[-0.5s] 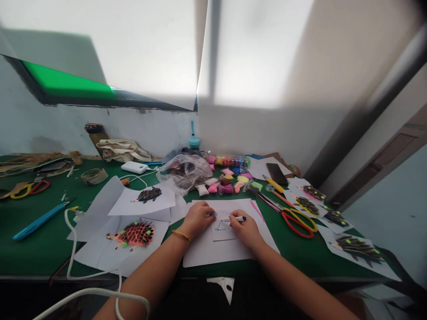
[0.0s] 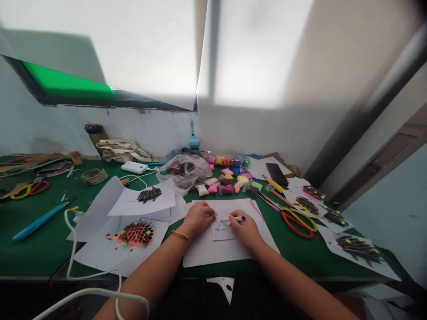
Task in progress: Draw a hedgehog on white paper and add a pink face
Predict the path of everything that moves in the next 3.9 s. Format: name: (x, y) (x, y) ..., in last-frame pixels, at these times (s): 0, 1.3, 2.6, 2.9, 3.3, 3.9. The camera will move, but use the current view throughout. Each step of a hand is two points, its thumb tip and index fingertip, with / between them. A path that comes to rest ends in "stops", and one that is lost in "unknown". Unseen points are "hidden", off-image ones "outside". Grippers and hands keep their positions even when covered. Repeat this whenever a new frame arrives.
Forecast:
white marker with blue end: (235, 219) (236, 219) (240, 222) (242, 222) (240, 223) (249, 222)
right hand: (231, 216)/(230, 221) (234, 216)/(233, 220) (238, 217)/(237, 223) (240, 219)/(239, 225) (238, 221)/(236, 226) (249, 218)/(247, 224)

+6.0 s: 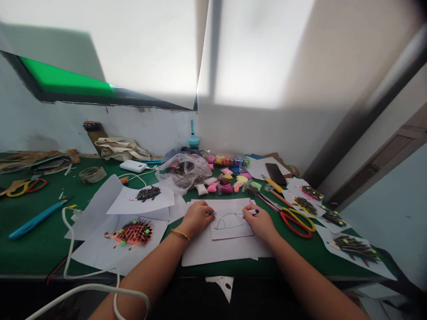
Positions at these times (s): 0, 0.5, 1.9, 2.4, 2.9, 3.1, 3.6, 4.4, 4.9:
white marker with blue end: (248, 212) (257, 219) (262, 221) (260, 222) (260, 222) (260, 221) (262, 218) (258, 220) (263, 217)
right hand: (245, 211)/(243, 213) (254, 217)/(252, 219) (259, 219)/(256, 223) (259, 219)/(256, 224) (258, 218)/(255, 223) (258, 219)/(256, 223) (259, 215)/(256, 216) (257, 216)/(254, 220) (260, 213)/(256, 217)

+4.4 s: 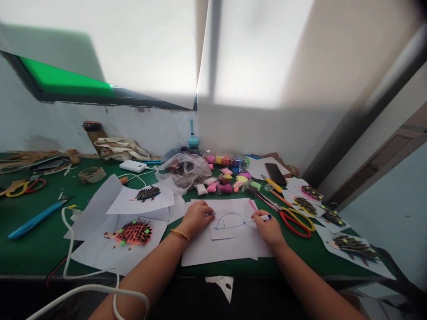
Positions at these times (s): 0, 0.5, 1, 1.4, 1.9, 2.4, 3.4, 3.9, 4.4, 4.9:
white marker with blue end: (258, 220) (263, 217) (247, 228) (244, 229) (244, 231) (244, 231) (244, 232) (244, 231) (245, 230) (248, 227)
right hand: (256, 216)/(253, 220) (260, 213)/(256, 217) (244, 226)/(240, 228) (241, 227)/(238, 229) (241, 227)/(237, 230) (241, 229)/(237, 232) (241, 229)/(238, 232) (242, 229)/(238, 231) (243, 227)/(239, 230) (246, 225)/(242, 227)

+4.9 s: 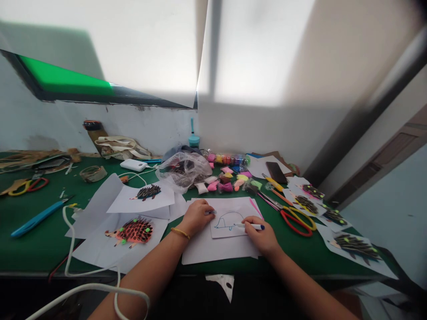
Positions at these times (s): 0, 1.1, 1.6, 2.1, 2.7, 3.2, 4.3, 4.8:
white marker with blue end: (249, 226) (253, 227) (254, 227) (254, 226) (255, 225) (255, 225) (257, 218) (241, 222)
right hand: (247, 223)/(243, 225) (251, 224)/(247, 227) (252, 224)/(248, 227) (252, 223)/(248, 227) (253, 222)/(249, 226) (252, 222)/(249, 225) (252, 216)/(251, 211) (236, 219)/(234, 222)

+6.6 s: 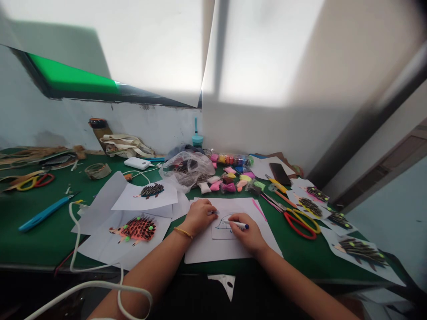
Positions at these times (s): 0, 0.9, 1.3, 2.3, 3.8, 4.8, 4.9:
white marker with blue end: (236, 223) (251, 213) (241, 218) (241, 217) stops
right hand: (232, 223)/(228, 221) (249, 209)/(245, 209) (239, 215)/(237, 218) (239, 215)/(237, 218) (235, 215)/(233, 214) stops

